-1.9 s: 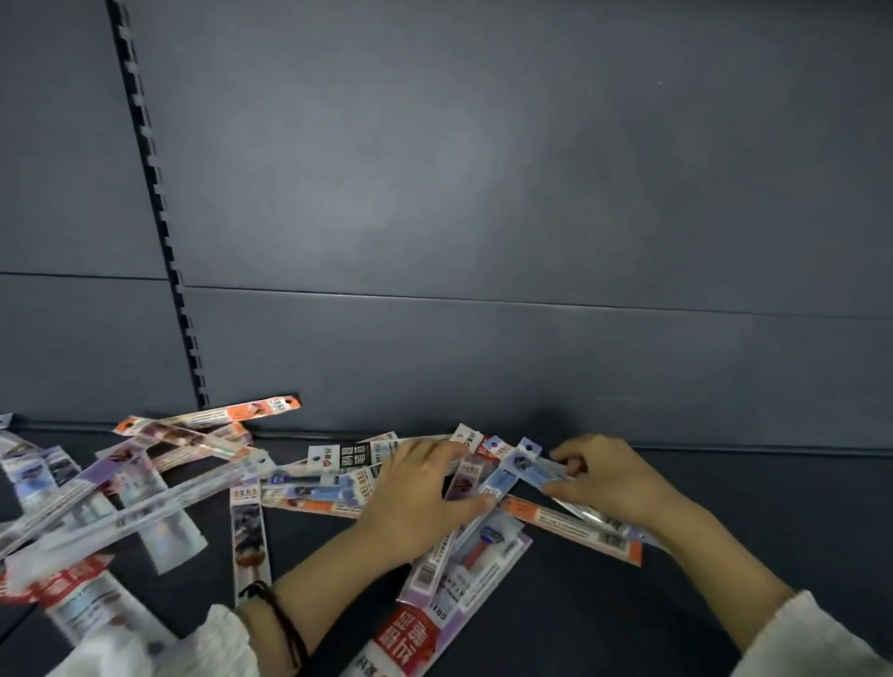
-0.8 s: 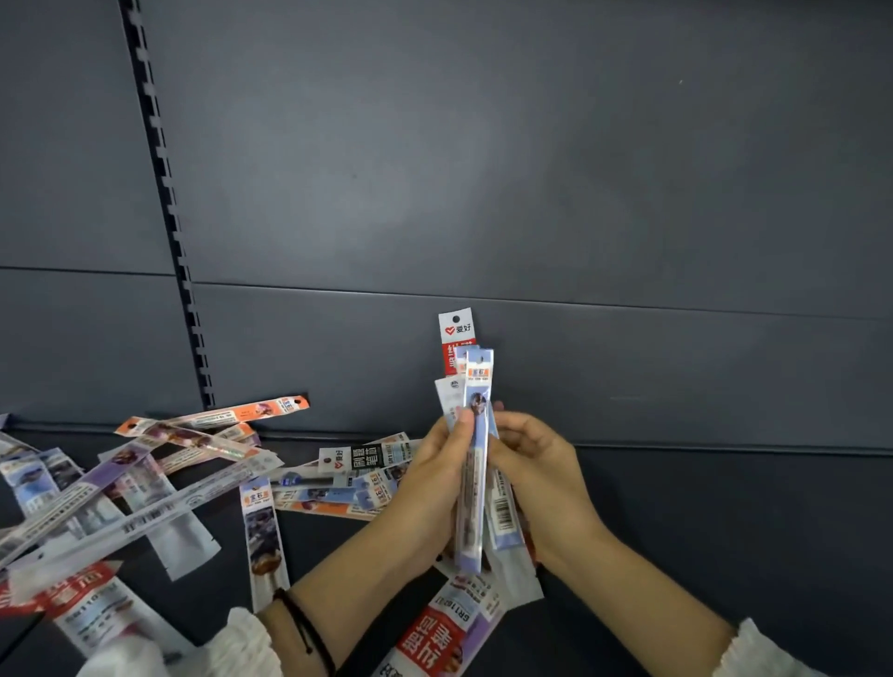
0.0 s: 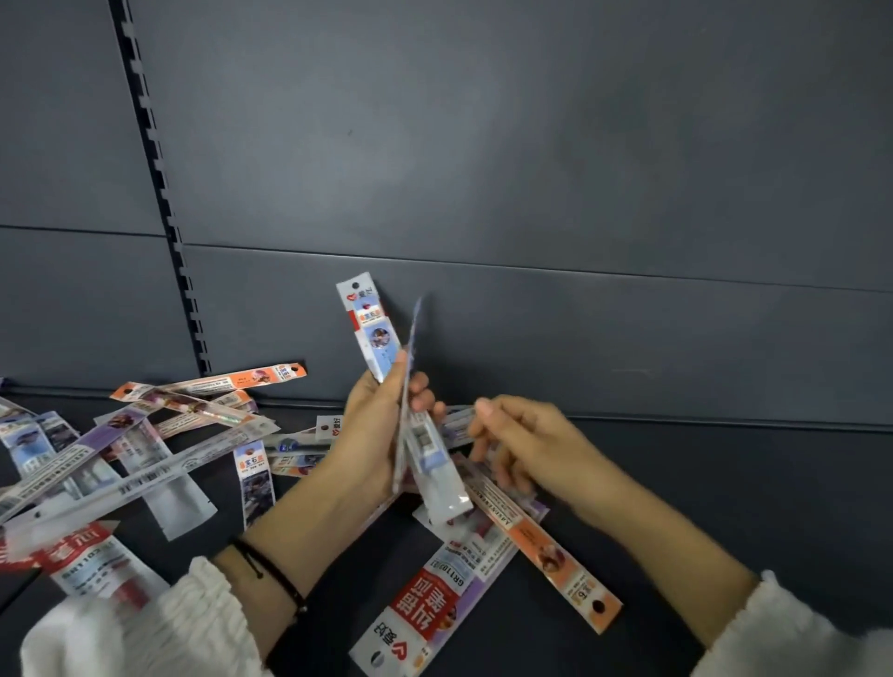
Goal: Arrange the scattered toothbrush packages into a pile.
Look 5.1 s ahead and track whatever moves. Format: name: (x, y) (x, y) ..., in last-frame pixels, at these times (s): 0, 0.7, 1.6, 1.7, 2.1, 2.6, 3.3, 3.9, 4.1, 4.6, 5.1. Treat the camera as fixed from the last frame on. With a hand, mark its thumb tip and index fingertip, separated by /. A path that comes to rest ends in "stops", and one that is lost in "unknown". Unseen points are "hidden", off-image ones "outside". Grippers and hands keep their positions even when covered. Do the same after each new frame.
bunch of mixed toothbrush packages: (405, 405) (406, 439) (453, 475) (446, 463) (416, 432) (404, 420) (426, 417) (369, 399) (373, 400) (362, 395) (434, 440)
orange toothbrush package: (541, 549) (524, 390) (480, 450) (464, 423) (415, 404) (403, 396) (423, 413) (359, 416) (369, 386) (358, 385) hidden
red and white toothbrush package: (435, 589) (435, 589) (435, 589) (435, 589) (449, 590) (546, 369) (448, 422) (378, 396) (373, 399) (361, 392) (441, 443)
red and white toothbrush package: (485, 478) (485, 478) (485, 478) (485, 478) (485, 478) (485, 478) (485, 478) (483, 489) (486, 487) (510, 480) (485, 387)
purple toothbrush package: hidden (509, 532) (509, 532) (509, 532) (509, 532) (509, 532) (509, 532) (509, 532) (490, 518) (589, 515) (529, 497)
left hand: (411, 348)/(419, 351) (424, 372)/(443, 395) (516, 441)/(516, 446) (495, 404)/(503, 416) (437, 375)/(463, 379) (409, 348)/(440, 368) (455, 379)/(462, 373) (381, 347)/(387, 358) (379, 334)/(401, 353) (370, 338)/(395, 347) (460, 387)/(476, 395)
right hand: (471, 411)/(467, 439) (533, 407)/(525, 413) (507, 392)/(532, 353) (505, 382)/(531, 346) (486, 495)/(470, 449) (569, 380)/(557, 374) (475, 410)/(472, 413) (506, 501)/(482, 462) (515, 505)/(494, 469) (530, 508)/(516, 480) (483, 428)/(498, 383)

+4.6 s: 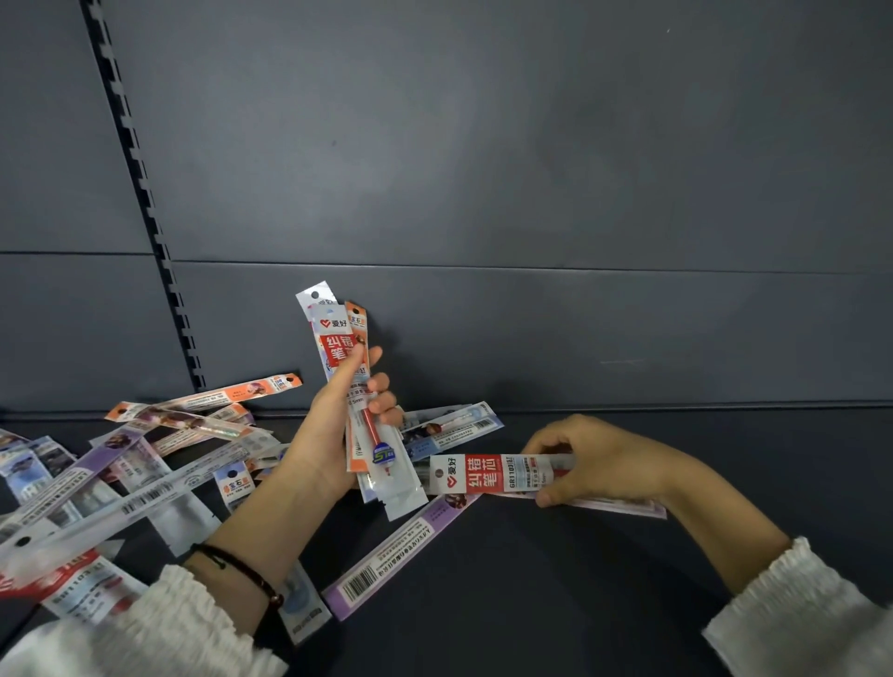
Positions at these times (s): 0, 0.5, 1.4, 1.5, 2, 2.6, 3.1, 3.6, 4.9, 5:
bunch of mixed toothbrush packages: (360, 401) (433, 440) (354, 399) (348, 398) (395, 469) (445, 482) (375, 401) (378, 382) (389, 383) (391, 382)
red and white toothbrush package: (360, 398) (436, 442) hidden hidden hidden hidden hidden hidden hidden hidden
red and white toothbrush package: (509, 473) (480, 385) (347, 368) (340, 368) hidden hidden hidden hidden hidden hidden
purple toothbrush package: (586, 503) (529, 488) (403, 456) (403, 456) (403, 550) (453, 589) hidden hidden hidden hidden
purple toothbrush package: (402, 550) (402, 550) (456, 586) (462, 551) (465, 485) (479, 466) hidden hidden hidden hidden
small bunch of blue and white toothbrush packages: (449, 429) (449, 429) (449, 429) (449, 429) (449, 429) (449, 429) (449, 429) (441, 428) (421, 389) (406, 386)
left hand: (365, 345)/(389, 352) (455, 387)/(471, 394) (360, 338)/(375, 352) (355, 339)/(368, 348) (443, 422)/(452, 434) (494, 437)/(502, 437) (390, 341)/(396, 344) (423, 389)/(411, 372) (410, 353)/(432, 358) (406, 352)/(436, 346)
right hand: (530, 500)/(514, 475) (480, 426)/(492, 381) (489, 585)/(458, 531) (483, 563)/(463, 530) (488, 471)/(481, 457) (482, 401)/(481, 394) (421, 490)/(426, 482) (467, 454)/(467, 442) (418, 394)/(434, 366) (403, 396)/(422, 368)

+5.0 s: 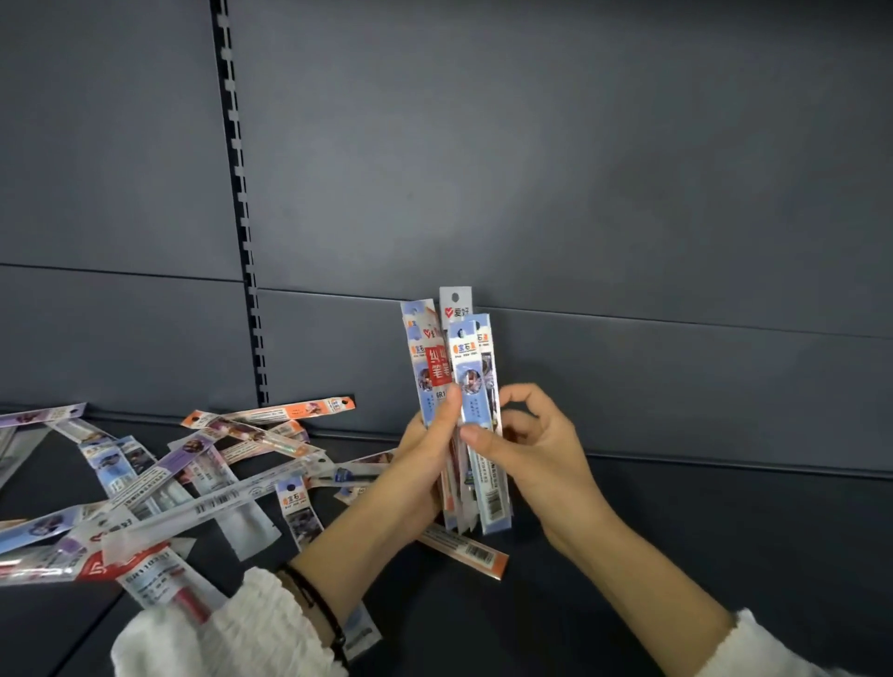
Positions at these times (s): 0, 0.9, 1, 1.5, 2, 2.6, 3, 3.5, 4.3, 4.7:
bunch of mixed toothbrush packages: (449, 415) (268, 396) (262, 400) (267, 406) (310, 434) (348, 440) (367, 444) (344, 455) (342, 441) (295, 426)
small bunch of blue and white toothbrush packages: (480, 423) (277, 404) (269, 409) hidden hidden hidden hidden hidden hidden hidden
black and white toothbrush package: hidden (406, 476) (404, 476) (448, 484) (458, 497) (443, 418) (406, 432) (488, 386) (361, 420) hidden
blue toothbrush package: hidden (416, 497) (416, 497) (467, 510) (466, 513) (421, 422) (388, 474) (363, 469) hidden hidden
orange toothbrush package: (444, 543) (444, 543) (444, 543) (444, 543) (444, 543) (444, 543) (444, 543) (444, 543) (444, 543) (434, 509)
left hand: (469, 389)/(491, 384) (297, 358)/(305, 373) (286, 363)/(295, 379) (299, 370)/(308, 385) (343, 396)/(354, 416) (378, 413)/(399, 405) (396, 422)/(406, 414) (370, 409)/(381, 433) (376, 418)/(377, 421) (316, 381)/(333, 393)
right hand: (461, 429)/(478, 404) (453, 496)/(443, 460) (437, 496)/(427, 446) (471, 510)/(462, 479) (469, 512)/(468, 488) (426, 438)/(421, 432) (386, 468)/(386, 448) (520, 371)/(525, 366) (420, 473)/(425, 471) (438, 515)/(440, 504)

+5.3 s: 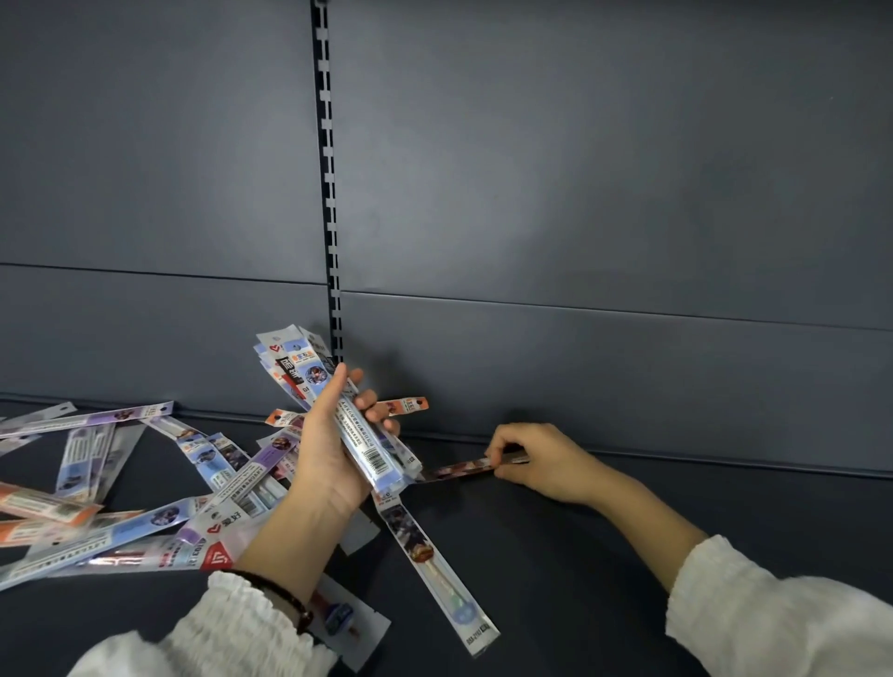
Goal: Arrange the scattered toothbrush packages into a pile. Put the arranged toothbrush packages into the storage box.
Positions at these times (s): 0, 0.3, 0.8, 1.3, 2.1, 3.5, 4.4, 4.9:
bunch of mixed toothbrush packages: (339, 415) (356, 415) (428, 426) (439, 431) (483, 441) (485, 459) (489, 507) (489, 507)
orange toothbrush package: (488, 463) (521, 448) (479, 414) (463, 428) hidden hidden hidden hidden
orange toothbrush package: (467, 470) (513, 442) (467, 409) (457, 429) hidden hidden hidden hidden
blue and clear toothbrush package: (433, 569) (433, 569) (433, 569) (433, 569) (433, 569) (584, 456) (362, 412) (170, 438)
clear white toothbrush package: (307, 508) (307, 508) (307, 508) (307, 508) (307, 508) (307, 508) (282, 510) (273, 510)
left hand: (350, 364)/(363, 377) (375, 367)/(385, 379) (463, 403)/(472, 397) (478, 410)/(491, 398) (508, 482)/(509, 468) (518, 462)/(483, 443) (388, 364)/(417, 377) (223, 392)/(238, 410)
right hand: (492, 473)/(492, 469) (528, 452)/(532, 436) (480, 429)/(473, 429) (463, 448)/(484, 446) (463, 376)/(503, 299) (574, 457)/(585, 459) (383, 419)/(382, 427) (291, 483)/(377, 427)

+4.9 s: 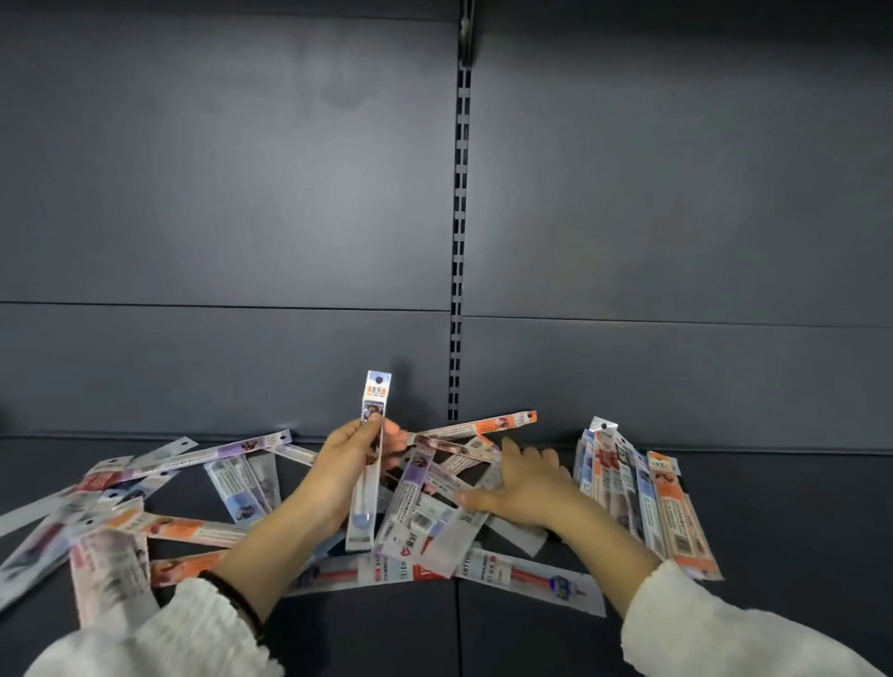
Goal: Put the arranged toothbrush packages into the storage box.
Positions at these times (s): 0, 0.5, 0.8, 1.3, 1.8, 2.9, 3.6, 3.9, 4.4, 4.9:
blue and clear toothbrush package: (368, 461) (411, 465) (389, 461) hidden hidden hidden hidden hidden hidden hidden
clear white toothbrush package: (465, 521) (440, 453) (407, 432) (358, 413) (347, 427) (266, 406) (292, 429) (324, 439) (269, 439) (316, 438)
clear white toothbrush package: (488, 510) (488, 510) (488, 510) (451, 478) (456, 432) (292, 439) (314, 455) (344, 469) (281, 457) hidden
orange and clear toothbrush package: (453, 447) hidden hidden hidden (435, 396) (422, 450) (433, 436) (371, 446) (302, 445) (349, 462)
purple toothbrush package: (405, 496) (405, 496) (405, 496) (405, 496) (402, 458) (362, 490) (362, 490) (362, 490) (401, 513) (357, 452)
red and white toothbrush package: (509, 572) (509, 572) (509, 572) (509, 572) (509, 572) (509, 572) (509, 572) (509, 572) (509, 572) (426, 523)
left hand: (378, 416)/(399, 431) (432, 418)/(461, 432) (410, 400)/(445, 425) (383, 426)/(392, 372) (362, 415)/(383, 405) (305, 391)/(335, 396) (327, 405)/(339, 419) (352, 407)/(385, 415) (297, 397)/(314, 411) (345, 414)/(377, 418)
right hand: (452, 497)/(501, 441) (430, 429)/(481, 351) (448, 404)/(465, 361) (449, 496)/(452, 478) (460, 445)/(455, 426) (404, 487)/(443, 444) (437, 449)/(433, 432) (356, 467)/(366, 451) (391, 494)/(408, 497) (370, 446)/(379, 442)

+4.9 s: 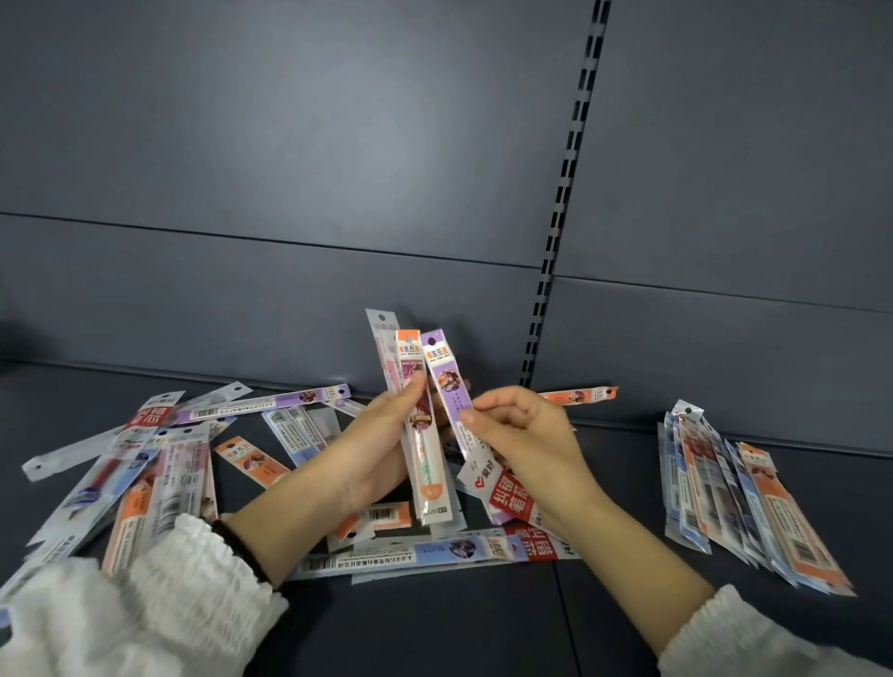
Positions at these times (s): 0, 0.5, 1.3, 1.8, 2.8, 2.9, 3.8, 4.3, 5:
clear white toothbrush package: (402, 398) (389, 387) (374, 375) (416, 400) (369, 377) (379, 382) (320, 350) (307, 351) (353, 377)
purple toothbrush package: (460, 419) (438, 427) (406, 427) (433, 454) hidden hidden hidden hidden hidden
orange and clear toothbrush package: (551, 399) (551, 399) (558, 356) (452, 412) (392, 392) (403, 397) hidden hidden hidden
orange toothbrush packages: (520, 442) (520, 442) (520, 442) (520, 442) (497, 388) (462, 396) (356, 367) (342, 362) (361, 394)
pair of blue toothbrush packages: (498, 483) (498, 483) (498, 483) (498, 483) (498, 483) (498, 483) (480, 472) (449, 447) (432, 383)
red and white toothbrush package: (523, 503) (551, 550) stops
left hand: (430, 374)/(460, 381) (422, 365)/(445, 367) (413, 357)/(437, 368) (455, 380)/(481, 395) (413, 356)/(428, 359) (418, 360)/(443, 358) (358, 317)/(374, 328) (341, 314)/(356, 323) (397, 344)/(406, 365)
right hand: (459, 412)/(467, 409) (505, 379)/(499, 384) (591, 333)/(587, 328) (476, 354)/(464, 348) (486, 391)/(487, 372) (450, 399)/(456, 385) (470, 485)/(477, 450) (450, 450)/(463, 458) (435, 400)/(456, 382)

